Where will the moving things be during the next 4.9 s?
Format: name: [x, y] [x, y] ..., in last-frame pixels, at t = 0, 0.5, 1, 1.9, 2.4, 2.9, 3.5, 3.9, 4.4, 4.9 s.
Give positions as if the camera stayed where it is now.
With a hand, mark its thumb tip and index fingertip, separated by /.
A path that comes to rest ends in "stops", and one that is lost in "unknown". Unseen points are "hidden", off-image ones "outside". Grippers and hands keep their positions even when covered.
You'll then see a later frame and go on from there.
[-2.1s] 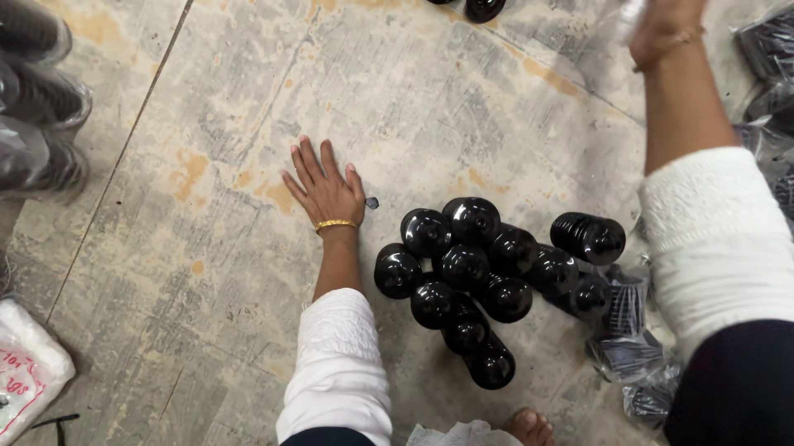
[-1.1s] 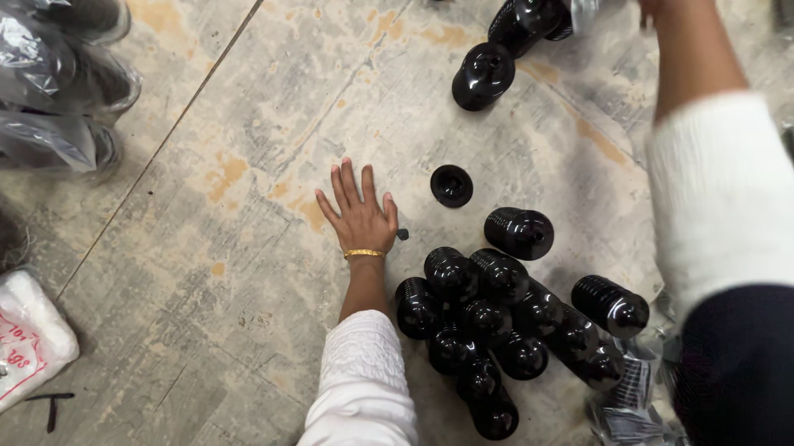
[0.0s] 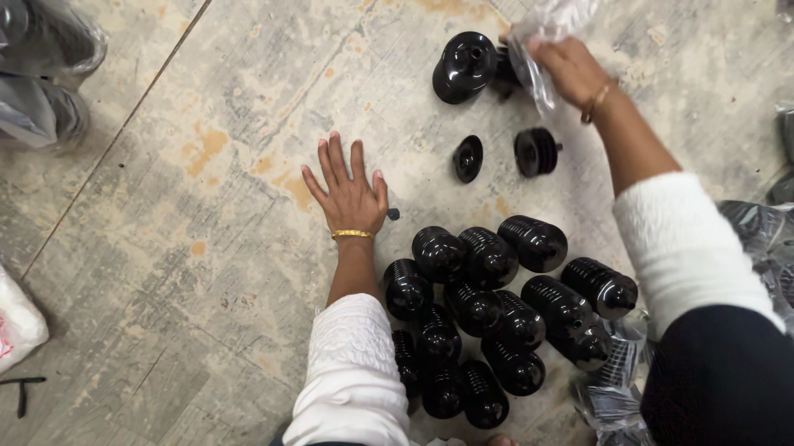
clear plastic bag: [546, 31] [594, 26] [590, 82] [585, 156] [482, 257] [551, 295] [634, 416] [598, 399] [578, 394] [611, 405]
stack of black plastic discs: [464, 67] [464, 67] [442, 107] [397, 190] [371, 277] hidden hidden hidden hidden hidden
stack of black plastic discs: hidden hidden hidden [452, 203] [419, 296] [412, 314] [420, 298] stops
stack of black plastic discs: hidden hidden hidden hidden hidden hidden [371, 274] [364, 286] stops
small stack of black plastic discs: [506, 68] [515, 415] stops
stack of black plastic discs: [532, 243] [532, 243] [532, 243] [532, 243] outside hidden hidden hidden hidden hidden
left hand: [378, 173]/[355, 141] [380, 174]/[358, 142] [380, 175]/[358, 137] [461, 151]/[467, 146] [446, 268]/[459, 261] [422, 273]/[428, 256] [381, 281]/[382, 267] [342, 293]/[351, 290] [326, 239]/[329, 239] [325, 217]/[343, 203]
right hand: [533, 50]/[528, 67] [559, 46]/[554, 39] unknown

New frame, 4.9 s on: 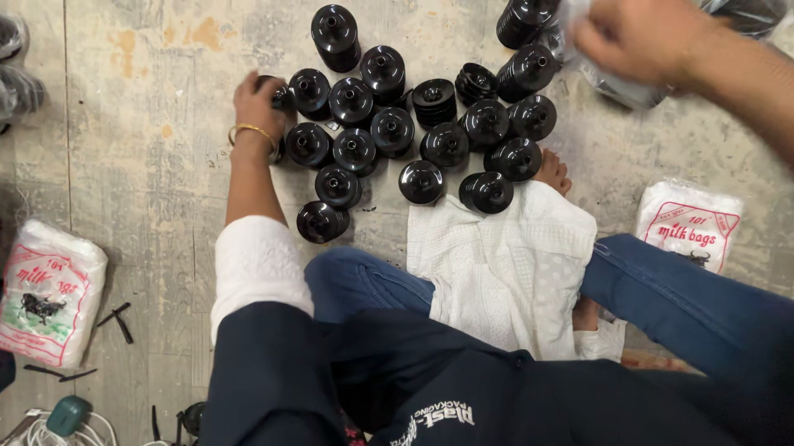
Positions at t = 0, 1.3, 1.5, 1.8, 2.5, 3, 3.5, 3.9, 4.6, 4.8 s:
clear plastic bag: [577, 37] [636, 175] [637, 172] [642, 168] [636, 170] [636, 170] [633, 174] [637, 172] [632, 169] [639, 171]
single black plastic disc: [275, 149] [275, 149] [267, 141] [266, 152] [302, 78] hidden hidden hidden hidden hidden
short stack of black plastic discs: [434, 103] [434, 103] [434, 103] [434, 103] [434, 103] [434, 103] [434, 103] [446, 71] [435, 68] [435, 68]
left hand: [279, 105]/[280, 79] [277, 98]/[281, 75] [257, 136]/[268, 110] [265, 156]/[261, 122] [312, 97]/[311, 57] [310, 120]/[298, 67] [375, 85]/[392, 57] [436, 94]/[437, 54] [410, 102]/[409, 95] [411, 64]/[409, 57]
right hand: [590, 42]/[611, 54] [621, 214]/[648, 219] [622, 213]/[653, 219] [625, 209]/[655, 216] [622, 206]/[626, 204] [620, 210]/[631, 212] [623, 212]/[638, 214] [628, 215]/[649, 223] [629, 219]/[641, 222] [636, 218]/[641, 220]

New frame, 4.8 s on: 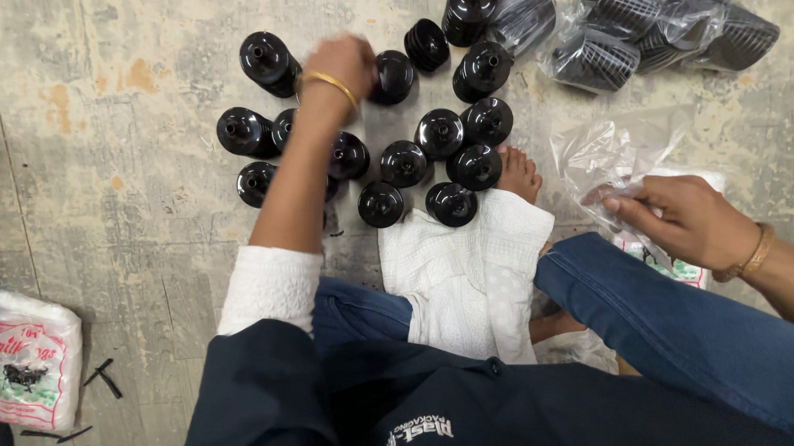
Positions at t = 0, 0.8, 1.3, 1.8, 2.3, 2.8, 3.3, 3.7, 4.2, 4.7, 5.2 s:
clear plastic bag: [610, 161] [608, 170] [608, 170] [611, 175] [607, 176] [605, 168] [598, 162] [587, 164] [559, 85] [566, 70] [428, 118]
short stack of black plastic discs: [391, 77] [390, 59] [385, 58] [389, 62] [385, 67] [385, 53] [388, 53] [393, 68] [385, 82] stops
small stack of black plastic discs: [426, 45] [426, 45] [426, 45] [426, 45] [421, 6] outside outside outside outside hidden hidden
white cloth towel: [462, 275] [462, 275] [462, 275] [462, 275] [462, 275] [462, 275] [462, 275] [462, 275] [462, 275] [509, 276] [473, 366]
left hand: [366, 75]/[364, 67] [374, 41]/[371, 37] [371, 38]/[367, 28] [393, 60]/[383, 20] [407, 16]/[403, 0] [372, 18]/[382, 15] [399, 71]/[401, 22] [392, 94]/[408, 49] [389, 95]/[386, 98] [560, 337]/[546, 322] [449, 190]/[441, 163]
right hand: [612, 211]/[619, 210] [604, 216]/[615, 221] [603, 218]/[608, 220] [602, 215]/[617, 222] [602, 214]/[603, 212] [600, 209]/[597, 206] [595, 206]/[607, 210] [595, 201]/[582, 193] [589, 155]/[595, 140] [567, 67]/[579, 57] [427, 143]/[424, 134]

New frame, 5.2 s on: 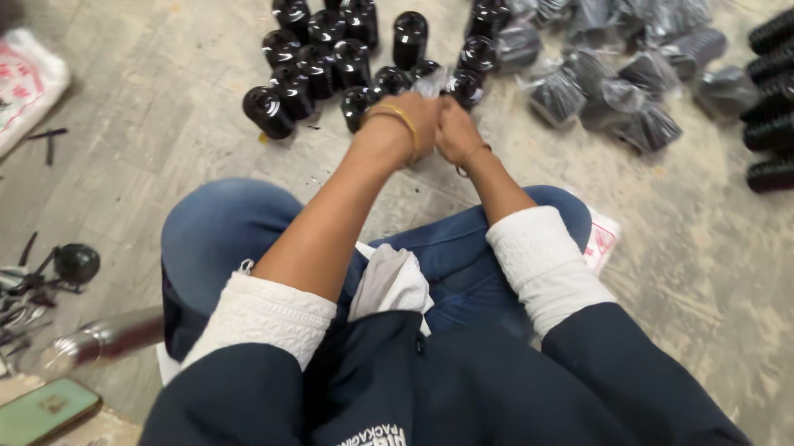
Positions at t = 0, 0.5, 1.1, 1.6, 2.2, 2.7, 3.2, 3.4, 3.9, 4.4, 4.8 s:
clear plastic bag: [431, 87] [390, 123] [402, 139] [372, 173] [400, 182] [382, 203] [382, 189] [373, 180] [383, 204] [385, 217] [375, 200]
stack of black plastic discs: [359, 107] [359, 107] [359, 107] [359, 107] [359, 107] [359, 107] [359, 107] [359, 107] [359, 107] [375, 174] [363, 166]
left hand: [420, 138]/[425, 120] [341, 119]/[337, 110] [366, 134]/[368, 134] [362, 140]/[363, 118] [367, 151]/[375, 120] [366, 149]/[376, 127] [371, 147]/[374, 156] [359, 132]/[362, 151] [366, 164]/[358, 168] [371, 172]/[372, 172] [363, 150]/[361, 155]
right hand: [423, 115]/[424, 111] [379, 137]/[386, 139] [390, 150]/[382, 143] [374, 191]/[364, 191] [394, 148]/[387, 133] [392, 160]/[391, 158] [407, 151]/[401, 154] [417, 160]/[411, 166] [408, 157]/[407, 157] [410, 170]/[404, 169] [401, 163]/[400, 161]

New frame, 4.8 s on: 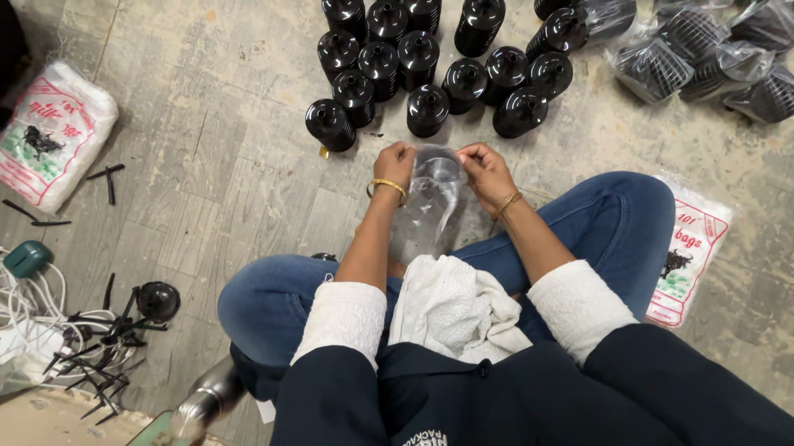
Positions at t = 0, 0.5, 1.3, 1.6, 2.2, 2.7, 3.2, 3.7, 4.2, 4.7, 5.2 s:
clear plastic bag: [432, 198] [440, 175] [431, 155] [441, 148] [432, 190] [446, 156] [439, 201] [446, 170] [449, 170] [442, 164] [439, 177]
stack of black plastic discs: [435, 173] [463, 188] [458, 218] [441, 180] [433, 208] [453, 158] [441, 208] [452, 175] [461, 178] [454, 171] [450, 188]
left hand: [414, 145]/[412, 150] [436, 119]/[435, 120] [404, 130]/[411, 134] [424, 130]/[417, 128] [428, 151]/[430, 144] [434, 158]/[444, 149] [449, 180]/[465, 177] [443, 160]/[440, 154] [449, 179]/[455, 154] [437, 153]/[434, 132] [436, 155]/[441, 154]
right hand: [459, 156]/[457, 154] [483, 133]/[466, 136] [451, 166]/[444, 158] [475, 154]/[480, 149] [461, 169]/[462, 173] [466, 162]/[460, 151] [459, 197]/[453, 192] [468, 175]/[463, 162] [476, 168]/[472, 161] [471, 171]/[467, 168] [465, 177]/[461, 177]

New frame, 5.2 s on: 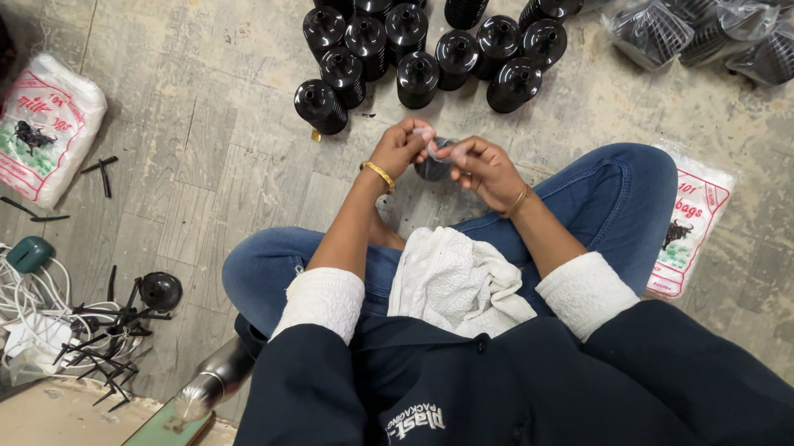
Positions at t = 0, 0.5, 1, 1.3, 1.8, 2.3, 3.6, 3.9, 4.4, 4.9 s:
clear plastic bag: [434, 157] [441, 157] [455, 176] [446, 183] [446, 170] [443, 162] [444, 181] [442, 148] [427, 166] [436, 159]
stack of black plastic discs: [434, 161] [441, 159] [442, 166] [442, 169] [443, 175] [440, 161] [446, 189] [443, 148] [424, 169] [435, 162]
left hand: [430, 135]/[435, 134] [446, 145]/[442, 137] [448, 166]/[468, 163] [454, 164]/[469, 150] [443, 156]/[446, 149] [442, 166]/[456, 146] [441, 154]/[439, 152] [424, 143]/[417, 142] [432, 145]/[426, 143] [436, 141]/[434, 136]
right hand: [460, 156]/[456, 156] [467, 140]/[463, 142] [465, 153]/[458, 150] [456, 175]/[449, 175] [464, 153]/[449, 158] [459, 163]/[453, 159] [451, 157]/[459, 151] [454, 166]/[464, 160] [435, 181]/[442, 176] [456, 149]/[452, 146]

